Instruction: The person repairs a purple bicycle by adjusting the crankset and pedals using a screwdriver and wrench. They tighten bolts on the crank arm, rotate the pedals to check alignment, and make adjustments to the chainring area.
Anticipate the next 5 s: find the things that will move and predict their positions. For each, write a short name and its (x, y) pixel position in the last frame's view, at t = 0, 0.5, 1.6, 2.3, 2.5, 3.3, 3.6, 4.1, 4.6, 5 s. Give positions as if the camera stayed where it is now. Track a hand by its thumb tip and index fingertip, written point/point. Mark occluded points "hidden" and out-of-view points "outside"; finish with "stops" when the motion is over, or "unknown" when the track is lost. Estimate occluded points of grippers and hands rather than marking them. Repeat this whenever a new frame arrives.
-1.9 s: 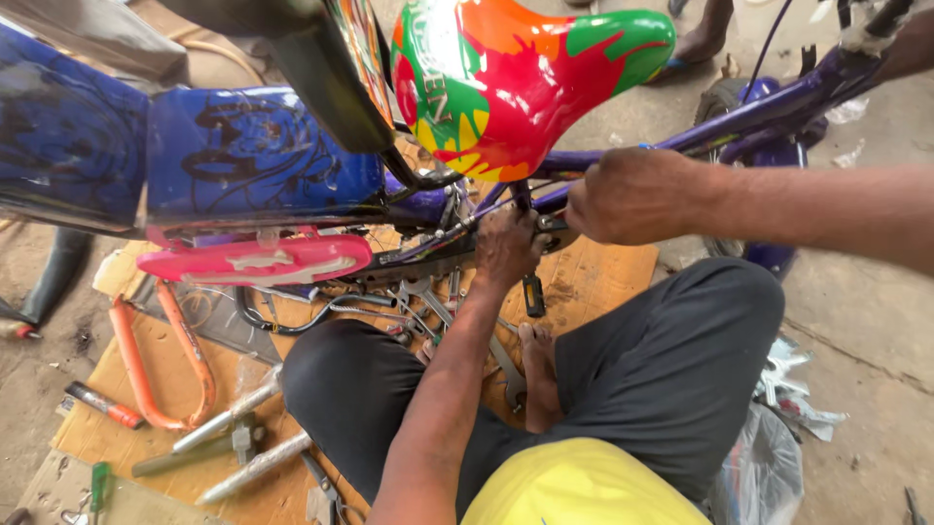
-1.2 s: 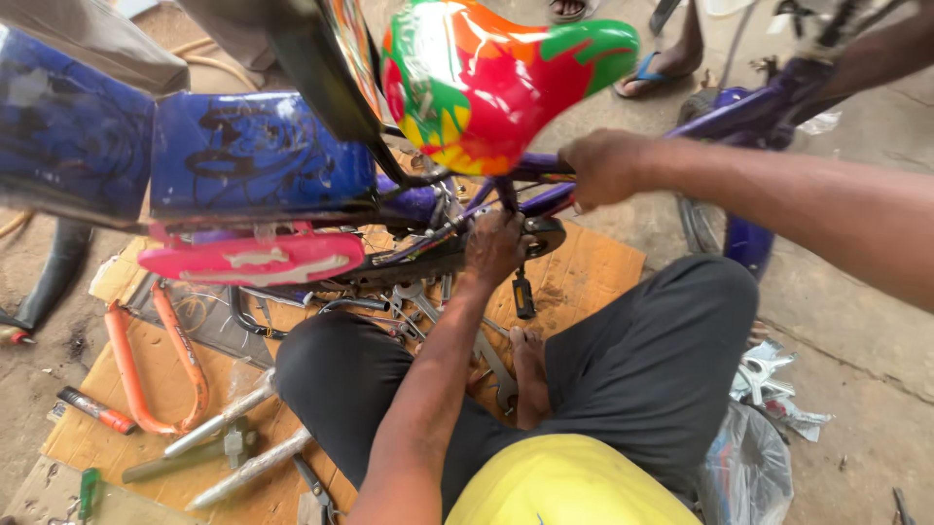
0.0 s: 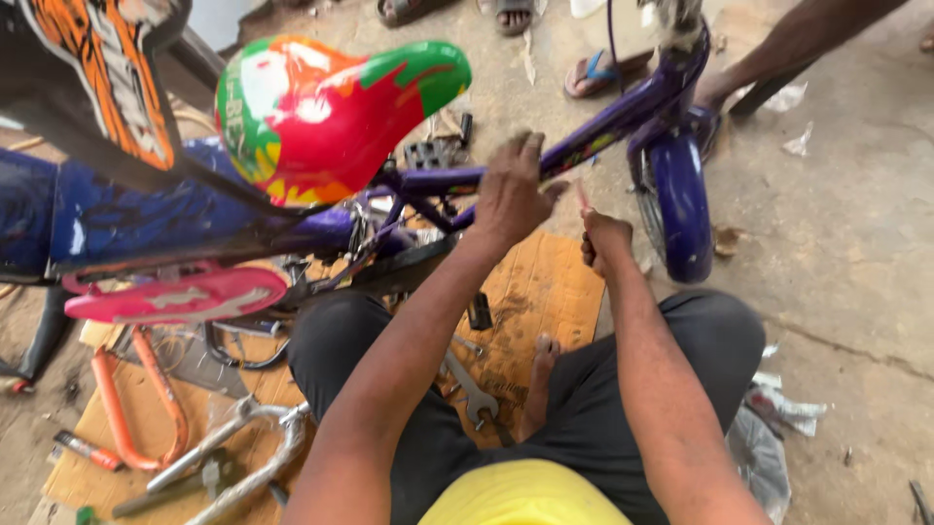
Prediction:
purple child's bicycle: (416, 193) (436, 175) (119, 249) (149, 246) (157, 232) (162, 231) (164, 223) stops
red-handled screwdriver: (587, 209) hidden (75, 35) (418, 203) (428, 209) (427, 212) (425, 213) (389, 229) (391, 211) (387, 224)
left hand: (563, 183)/(537, 135) (593, 151)/(557, 147) outside outside outside outside outside outside outside outside
right hand: (583, 208)/(582, 229) (583, 149)/(562, 145) (3, 38)/(18, 28) (455, 236)/(449, 190) (476, 232)/(466, 188) (460, 226)/(457, 199) (450, 230)/(453, 200) (412, 254)/(434, 222) (416, 228)/(435, 210) (421, 260)/(427, 217)

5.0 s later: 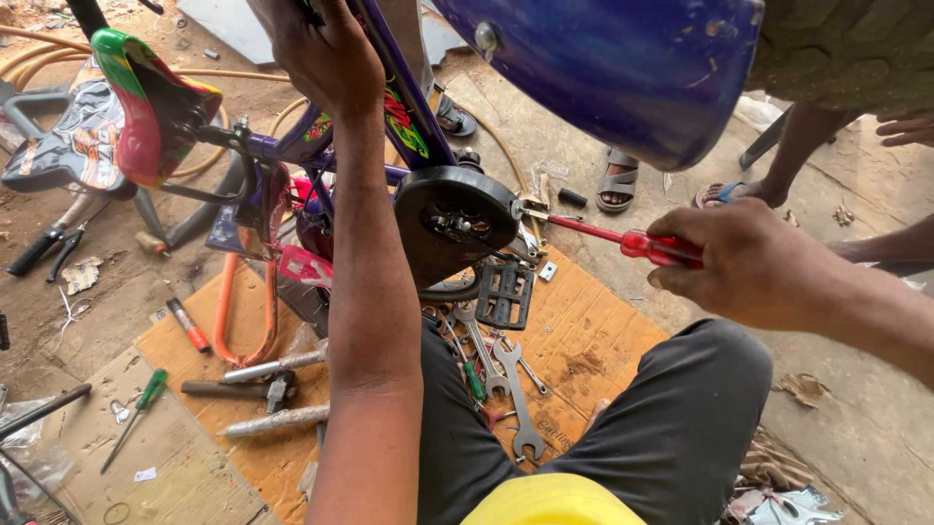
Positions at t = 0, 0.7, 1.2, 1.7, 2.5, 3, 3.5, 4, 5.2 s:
purple child's bicycle: (394, 163) (396, 164) (376, 160) (363, 168) (366, 159) (368, 173) (373, 170) (366, 169) (359, 165)
red-handled screwdriver: (620, 239) (627, 237) (621, 223) (610, 209) (611, 183) (604, 200) (607, 198) (597, 192) (584, 254)
left hand: outside outside (407, 57)/(347, 27) (508, 219)/(513, 187) (501, 204)/(509, 190) (497, 209)/(520, 189) (504, 208)/(503, 202) (500, 204)/(502, 197) (492, 214)/(492, 181)
right hand: (644, 279)/(653, 248) (664, 275)/(664, 250) (657, 265)/(661, 230) (658, 252)/(654, 210) (657, 193)/(658, 193) (677, 209)/(653, 176) (664, 226)/(647, 195) (657, 218)/(646, 197) (596, 281)/(581, 257)

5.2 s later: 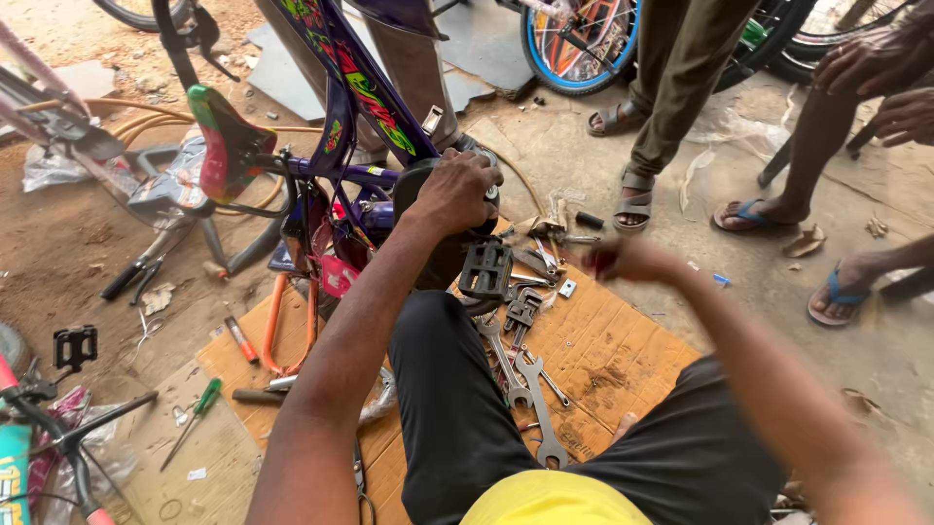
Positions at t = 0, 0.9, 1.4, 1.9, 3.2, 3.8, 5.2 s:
purple child's bicycle: (376, 172) (378, 165) (429, 161) (531, 174) (545, 224) (546, 220) (549, 207)
red-handled screwdriver: (598, 262) (539, 385) stops
left hand: (493, 213)/(493, 184) (259, 69)/(259, 70) (438, 73)/(425, 94) (596, 104)/(558, 109) (624, 218)/(597, 201) (629, 222)/(599, 201) (632, 218)/(606, 200)
right hand: (599, 279)/(584, 257) (463, 188)/(470, 151) (524, 201)/(531, 164) (599, 232)/(612, 205) (589, 296)/(593, 303) (582, 315)/(587, 311) (602, 307)/(608, 317)

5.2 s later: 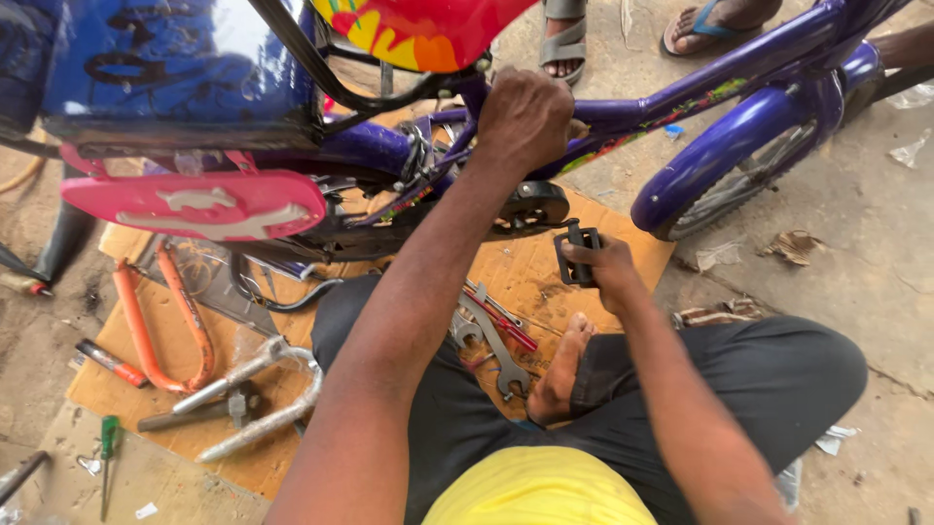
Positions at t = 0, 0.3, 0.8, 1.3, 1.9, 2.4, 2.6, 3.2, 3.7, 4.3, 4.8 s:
purple child's bicycle: (467, 139) (468, 129) (483, 127) (474, 135) (475, 133) (478, 135) (480, 134) (488, 135) (485, 138) (487, 128) (484, 118)
left hand: (579, 134)/(540, 118) (575, 125)/(541, 114) (591, 128)/(552, 113) (589, 121)/(552, 115) (588, 127)/(547, 113) (585, 123)/(550, 112) (584, 125)/(548, 109) (566, 117)/(553, 117) (584, 116)/(567, 108) (589, 128)/(552, 113) (556, 122)/(540, 112)
right hand: (562, 246)/(570, 250) (537, 262)/(554, 258) (558, 272)/(570, 266) (487, 275)/(488, 272) (540, 266)/(529, 259) (544, 263)/(547, 261) (531, 258)/(524, 254) (532, 257)/(533, 261) (581, 254)/(587, 249) (607, 207)/(616, 208) (652, 89)/(660, 87)

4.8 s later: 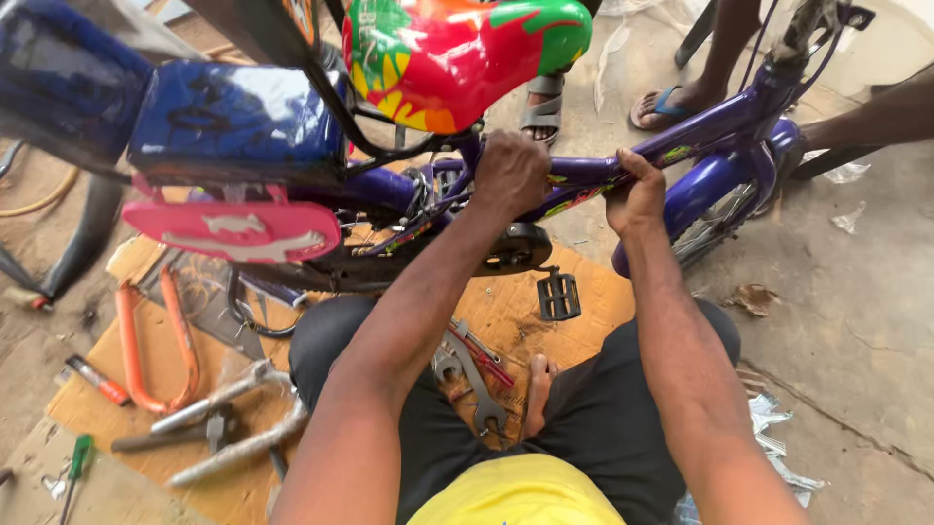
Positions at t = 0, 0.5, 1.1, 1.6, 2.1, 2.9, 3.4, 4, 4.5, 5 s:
purple child's bicycle: (479, 178) (474, 191) (381, 171) (272, 191) (155, 219) (99, 303) (124, 291) (314, 186) (444, 174) (481, 191)
left hand: (540, 184)/(526, 175) (562, 183)/(533, 160) (499, 114)/(418, 32) (310, 94)/(212, 61) (50, 182)/(35, 160) outside outside (81, 177)/(94, 116) (240, 136)/(248, 103) (319, 166)/(347, 156)
right hand: (621, 162)/(628, 161) (670, 130)/(691, 111) (404, 15)/outside (350, 172)/(360, 117) (175, 249)/(184, 229) (257, 234)/(256, 199) (280, 213)/(273, 178) (479, 151)/(474, 131) (558, 210)/(577, 187) (581, 229)/(598, 209)

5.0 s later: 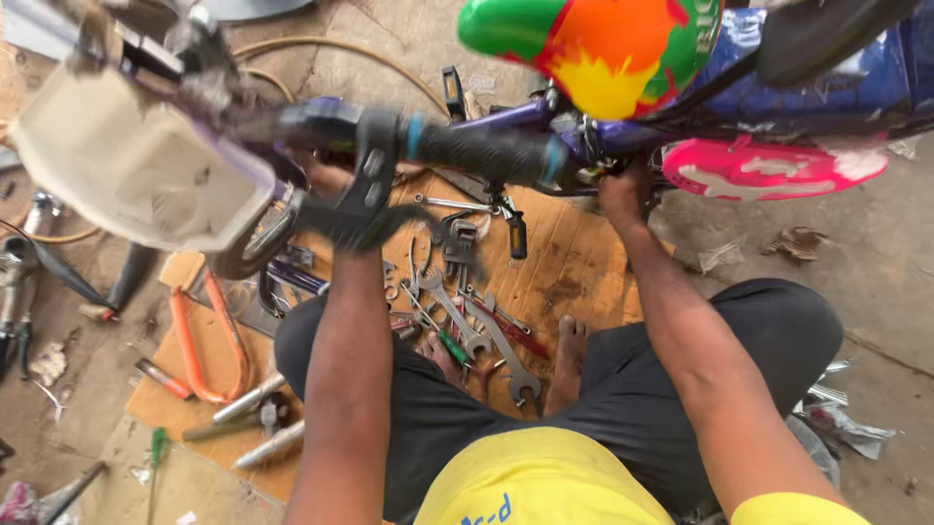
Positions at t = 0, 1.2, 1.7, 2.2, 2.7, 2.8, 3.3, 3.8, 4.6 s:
purple child's bicycle: (489, 139) (504, 126) (487, 139) (488, 134) (482, 122) (476, 121) (485, 124) stops
large flat steel wrench: (504, 349) (504, 349) (504, 349) (504, 349) (504, 349) (504, 349) (514, 339) (505, 294) (531, 236)
left hand: (309, 135)/(337, 119) (442, 150)/(434, 137) (456, 159)/(455, 144) (461, 153)/(467, 131) (448, 142)/(435, 118) (441, 159)/(427, 137) (405, 173)/(395, 171) (423, 172)/(423, 168) (422, 156)/(422, 156)
right hand: (606, 166)/(623, 141) (509, 205)/(523, 206) (495, 175)/(495, 178) (494, 200)/(495, 201) (480, 302)/(481, 288) (491, 318)/(489, 301) (506, 311)/(513, 306) (505, 270)/(502, 260) (528, 226)/(531, 195)

